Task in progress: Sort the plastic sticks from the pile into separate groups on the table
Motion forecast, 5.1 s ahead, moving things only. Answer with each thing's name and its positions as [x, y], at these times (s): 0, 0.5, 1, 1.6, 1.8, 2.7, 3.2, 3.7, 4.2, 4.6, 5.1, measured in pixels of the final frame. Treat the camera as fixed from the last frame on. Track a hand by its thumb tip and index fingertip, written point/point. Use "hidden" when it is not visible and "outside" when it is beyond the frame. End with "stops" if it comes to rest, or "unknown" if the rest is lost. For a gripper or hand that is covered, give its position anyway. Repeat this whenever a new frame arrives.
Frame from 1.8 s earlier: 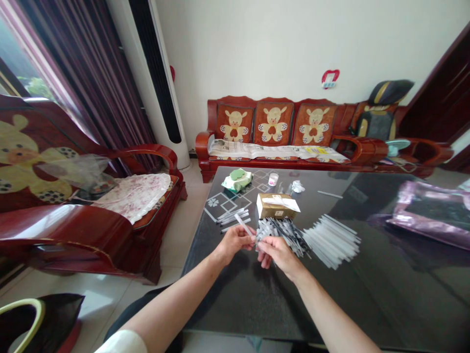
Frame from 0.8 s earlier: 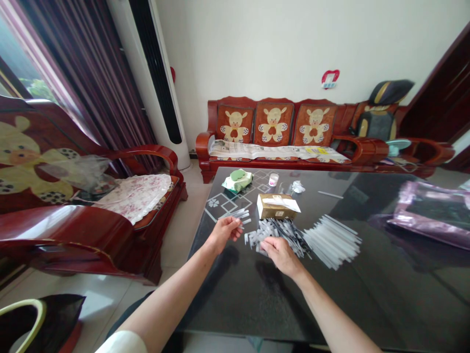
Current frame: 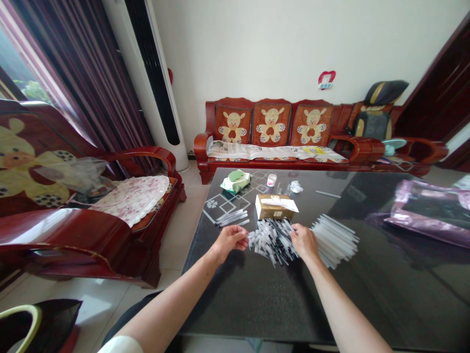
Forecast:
translucent plastic pen barrel: [295, 232] [290, 229] [329, 227] hidden hidden hidden hidden hidden hidden hidden hidden
left hand: [250, 232]/[247, 235] [250, 233]/[247, 236] [251, 234]/[248, 237] [254, 238]/[250, 237] [258, 243]/[253, 243] [231, 233]/[233, 233] [247, 230]/[247, 228] [247, 227]/[245, 232] stops
right hand: [292, 231]/[290, 228] [288, 230]/[285, 225] [334, 234]/[331, 229] [288, 236]/[283, 235] [260, 250]/[259, 257] [271, 243]/[271, 251] [258, 243]/[256, 254] [254, 244]/[252, 253] [253, 243]/[252, 252] stops

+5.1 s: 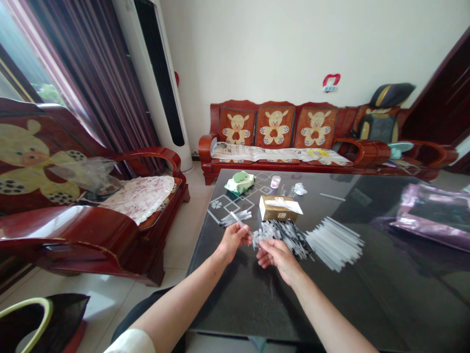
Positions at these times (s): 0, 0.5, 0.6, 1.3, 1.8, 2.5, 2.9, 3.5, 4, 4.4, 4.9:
translucent plastic pen barrel: [242, 226] [242, 224] [241, 224] [240, 225] [240, 225] [244, 225] [232, 218] [247, 227] [259, 237] [273, 256] [270, 250]
left hand: [251, 225]/[250, 230] [250, 225]/[250, 230] [248, 224]/[248, 228] [248, 225]/[246, 228] [248, 225]/[246, 228] [250, 226]/[249, 227] [238, 217]/[236, 219] [255, 233]/[252, 230] [251, 224]/[251, 226] [260, 232]/[257, 236] [256, 232]/[251, 237]
right hand: [260, 240]/[258, 249] [259, 242]/[257, 250] [258, 245]/[259, 251] [329, 232]/[327, 233] [306, 240]/[305, 242] [267, 248]/[267, 256] [306, 240]/[307, 247] [298, 236]/[298, 241] [265, 246]/[265, 254] [265, 243]/[260, 258] [262, 246]/[264, 255]

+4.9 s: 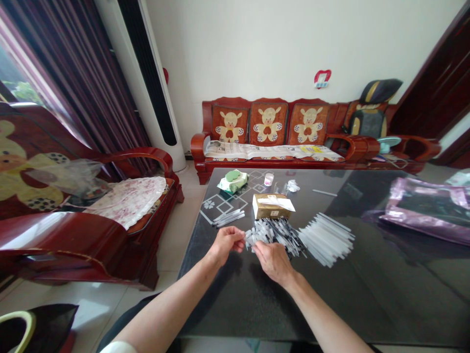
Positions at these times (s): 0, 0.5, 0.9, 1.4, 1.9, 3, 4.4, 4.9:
left hand: [247, 233]/[243, 238] [248, 234]/[244, 244] [246, 230]/[237, 243] [246, 231]/[247, 240] [245, 228]/[238, 245] [246, 228]/[245, 243] [248, 232]/[242, 246] [250, 236]/[243, 249]

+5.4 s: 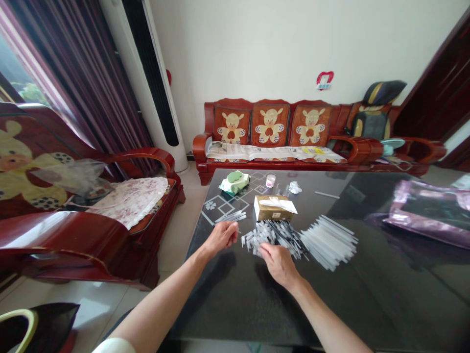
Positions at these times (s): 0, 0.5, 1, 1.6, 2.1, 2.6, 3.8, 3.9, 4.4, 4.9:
translucent plastic pen barrel: [264, 252] [266, 248] [263, 246] [259, 245] [275, 227] [335, 235] hidden hidden hidden hidden
translucent plastic pen barrel: hidden hidden hidden hidden hidden [234, 218] [232, 221] [233, 222] [241, 227] [237, 227]
left hand: [241, 224]/[239, 240] [247, 235]/[248, 240] [248, 251]/[256, 246] [254, 239]/[256, 239] [240, 225]/[239, 224] [223, 226]/[225, 222] [230, 237]/[228, 236] [231, 237]/[229, 237] [250, 239]/[249, 241] [247, 231]/[246, 234]
right hand: [260, 247]/[262, 258] [264, 241]/[264, 255] [263, 241]/[263, 257] [259, 245]/[252, 251] [287, 235]/[284, 235] [345, 238]/[343, 240] [289, 232]/[286, 226] [287, 233]/[284, 226] [257, 243]/[253, 254] [256, 244]/[253, 256]

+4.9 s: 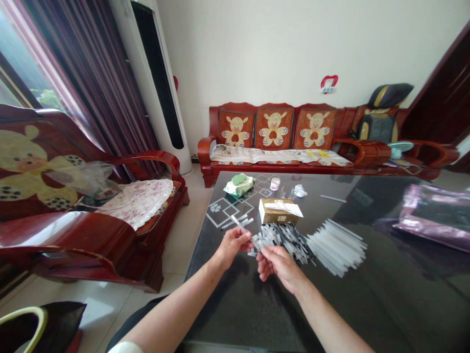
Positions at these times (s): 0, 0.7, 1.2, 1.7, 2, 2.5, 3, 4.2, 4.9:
translucent plastic pen barrel: [243, 229] [244, 231] [244, 230] [244, 230] [244, 230] [235, 226] [241, 230] [250, 236] [270, 262]
left hand: [253, 233]/[252, 237] [253, 233]/[252, 236] [253, 233]/[252, 236] [253, 233]/[252, 237] [253, 233]/[252, 236] [245, 227]/[243, 231] [252, 233]/[250, 233] [259, 242]/[260, 238] [257, 241]/[258, 241]
right hand: [262, 246]/[259, 259] [261, 248]/[262, 255] [262, 245]/[260, 256] [261, 247]/[261, 255] [262, 248]/[262, 255] [284, 242]/[283, 249] [277, 243]/[278, 251] [263, 248]/[263, 260] [262, 250]/[259, 260]

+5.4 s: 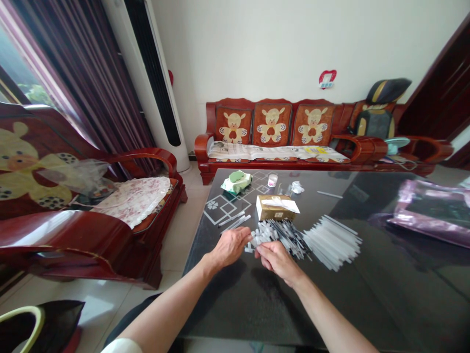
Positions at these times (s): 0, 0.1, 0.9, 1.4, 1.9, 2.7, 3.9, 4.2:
translucent plastic pen barrel: [263, 253] [263, 251] [264, 254] [264, 251] [263, 250] [263, 250] [276, 246] [289, 236]
left hand: [254, 239]/[250, 244] [253, 237]/[248, 245] [252, 237]/[249, 244] [251, 234]/[245, 249] [251, 234]/[247, 246] [254, 238]/[249, 245] [241, 226]/[237, 237] [243, 228]/[243, 234]
right hand: [258, 245]/[258, 260] [258, 246]/[260, 260] [259, 245]/[258, 259] [260, 247]/[263, 259] [258, 247]/[260, 260] [258, 246]/[259, 260] [270, 244]/[273, 255] [285, 234]/[280, 233]

